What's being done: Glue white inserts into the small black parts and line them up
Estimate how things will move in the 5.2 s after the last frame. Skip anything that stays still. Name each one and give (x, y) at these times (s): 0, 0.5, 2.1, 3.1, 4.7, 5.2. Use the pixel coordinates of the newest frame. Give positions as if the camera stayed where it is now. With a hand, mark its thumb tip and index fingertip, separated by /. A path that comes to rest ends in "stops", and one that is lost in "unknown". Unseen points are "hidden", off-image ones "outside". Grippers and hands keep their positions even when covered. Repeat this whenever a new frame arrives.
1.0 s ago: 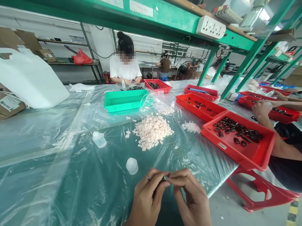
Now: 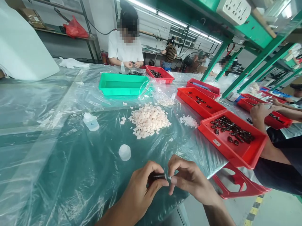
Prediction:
bunch of small black parts: hidden hidden hidden hidden (151, 116) (112, 150)
left hand: (164, 176)/(165, 179) (167, 180)/(163, 187) unknown
right hand: (171, 180)/(169, 180) (171, 184)/(170, 183) (224, 193)/(214, 193) unknown

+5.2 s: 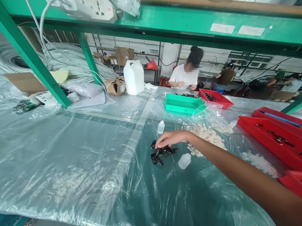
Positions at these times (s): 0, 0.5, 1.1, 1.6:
translucent glue bottle: (184, 161) (184, 161) (189, 158) (193, 156)
small black part: hidden hidden (157, 146) (173, 148)
right hand: (158, 147)/(156, 147) (192, 145)/(188, 144) (187, 161)/(186, 155) (196, 160)/(195, 151)

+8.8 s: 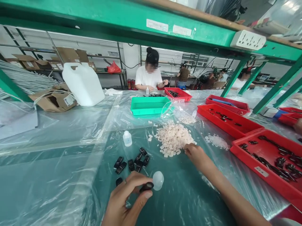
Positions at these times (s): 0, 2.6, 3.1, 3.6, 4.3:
small black part: hidden hidden (151, 201) (153, 206) (153, 209)
small white insert: hidden hidden (159, 198) (160, 204) (161, 207)
right hand: (179, 151)/(181, 150) (214, 144)/(214, 143) (174, 207)/(171, 213) (164, 205)/(162, 210) (163, 207)/(163, 211)

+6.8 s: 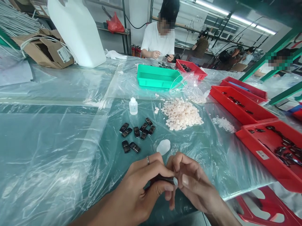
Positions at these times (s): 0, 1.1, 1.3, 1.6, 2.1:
right hand: (182, 175)/(176, 174) (267, 95)/(264, 95) (244, 121)/(240, 120) (195, 139)/(189, 138) (163, 153)/(160, 141)

